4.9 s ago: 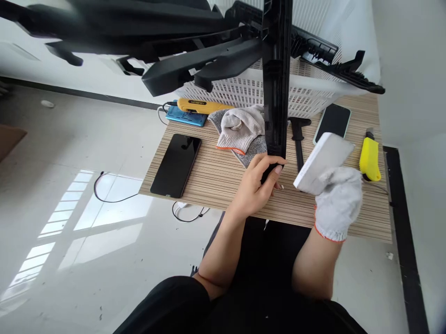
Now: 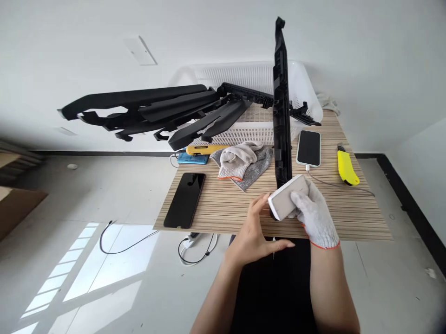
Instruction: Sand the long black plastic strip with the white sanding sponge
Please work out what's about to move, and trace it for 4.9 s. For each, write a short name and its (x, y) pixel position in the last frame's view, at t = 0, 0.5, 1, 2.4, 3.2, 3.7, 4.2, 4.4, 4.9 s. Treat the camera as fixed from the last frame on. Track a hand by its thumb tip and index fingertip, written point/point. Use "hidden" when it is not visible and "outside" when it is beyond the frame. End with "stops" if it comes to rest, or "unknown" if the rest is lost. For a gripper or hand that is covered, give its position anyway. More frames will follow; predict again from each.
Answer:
long black plastic strip: (282, 121) (277, 120) (275, 120) (274, 117) (274, 119) (270, 120) (242, 122) stops
white sanding sponge: (288, 197) (301, 187) (294, 198) (282, 197) (292, 195) (300, 195) (276, 204) (264, 209) (273, 200)
left hand: (289, 240)/(269, 194) (281, 217)/(274, 201) (280, 219)/(276, 203) (269, 212)/(263, 198) (266, 212)/(261, 197) (270, 211)/(259, 204) (260, 207)/(258, 200) (263, 210)/(262, 193) (263, 213)/(263, 196)
right hand: (289, 191)/(292, 186) (306, 181)/(309, 180) (304, 183)/(305, 184) (291, 188)/(291, 193) (294, 195)/(295, 202) (315, 194)/(308, 189) unknown

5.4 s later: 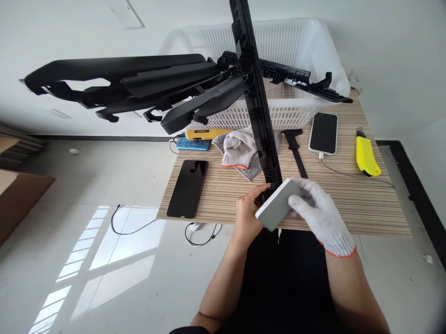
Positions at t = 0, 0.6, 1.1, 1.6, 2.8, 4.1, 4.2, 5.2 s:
long black plastic strip: (257, 97) (257, 98) (258, 99) (260, 99) (272, 98) (274, 101) (273, 103) (258, 136)
white sanding sponge: (277, 204) (293, 188) (304, 180) hidden (289, 204) (292, 172) (294, 160) (279, 192)
left hand: (273, 204)/(273, 186) (274, 204)/(273, 188) (276, 201)/(272, 189) (275, 204)/(274, 188) (277, 205)/(274, 192) (282, 202)/(269, 199) (285, 205)/(272, 199) (263, 186)/(263, 177)
right hand: (294, 188)/(296, 177) (297, 188)/(299, 181) (307, 184)/(307, 183) unknown

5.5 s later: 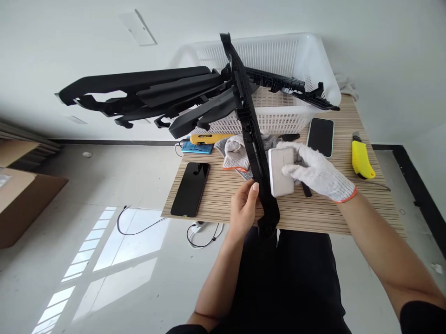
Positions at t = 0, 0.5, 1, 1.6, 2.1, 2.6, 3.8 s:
long black plastic strip: (254, 141) (248, 140) (278, 146) (277, 148) (272, 151) (270, 153) (267, 153)
white sanding sponge: (282, 172) (278, 170) (307, 188) (282, 207) (279, 205) (280, 205) (286, 205)
left hand: (256, 183)/(261, 189) (256, 181)/(257, 182) (264, 190)/(266, 186) (268, 191)/(270, 188) (261, 188)/(263, 199) (260, 190)/(265, 177) (267, 197)/(268, 183)
right hand: (279, 174)/(273, 153) (279, 168)/(280, 160) (309, 177)/(302, 174) (285, 189)/(282, 194) (279, 192)/(281, 194) (274, 202)/(279, 189) (281, 200)/(284, 186)

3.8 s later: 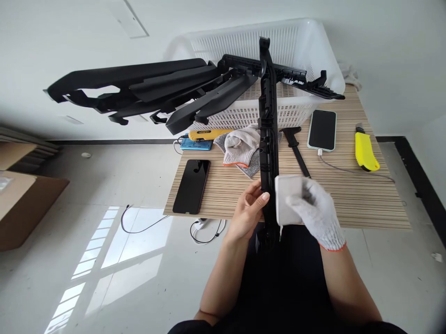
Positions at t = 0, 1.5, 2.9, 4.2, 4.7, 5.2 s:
long black plastic strip: (269, 147) (265, 148) (262, 145) (260, 146) (278, 152) (268, 149)
white sanding sponge: (289, 199) (304, 189) (281, 186) (313, 184) (284, 195) (279, 203)
right hand: (284, 194)/(287, 180) (309, 196)/(308, 184) (281, 201)/(286, 198) (307, 189)/(308, 186) (276, 199)/(281, 183) (275, 204)/(280, 182)

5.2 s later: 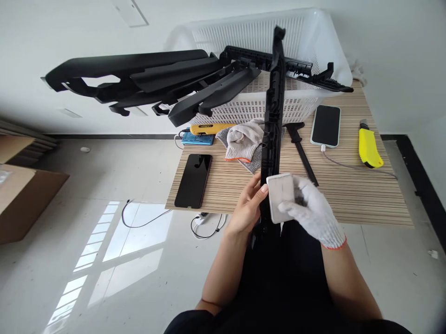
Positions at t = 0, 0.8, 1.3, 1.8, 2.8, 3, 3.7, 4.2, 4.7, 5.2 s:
long black plastic strip: (272, 144) (263, 140) (263, 140) (263, 140) (262, 141) (264, 143) (264, 173) (269, 173) (269, 198) (264, 201)
white sanding sponge: (282, 198) (292, 182) (293, 196) (293, 190) (292, 180) (276, 192) (306, 185) (289, 193) (285, 202) (287, 195)
left hand: (268, 185)/(270, 170) (263, 182)/(264, 171) (262, 182)/(263, 172) (263, 181)/(264, 172) (263, 182)/(263, 171) (262, 182)/(264, 172) (264, 180)/(271, 176) (271, 184)/(277, 179) (271, 186)/(273, 176) (263, 181)/(272, 176)
right hand: (278, 199)/(283, 177) (283, 190)/(287, 173) (295, 195)/(300, 192) unknown

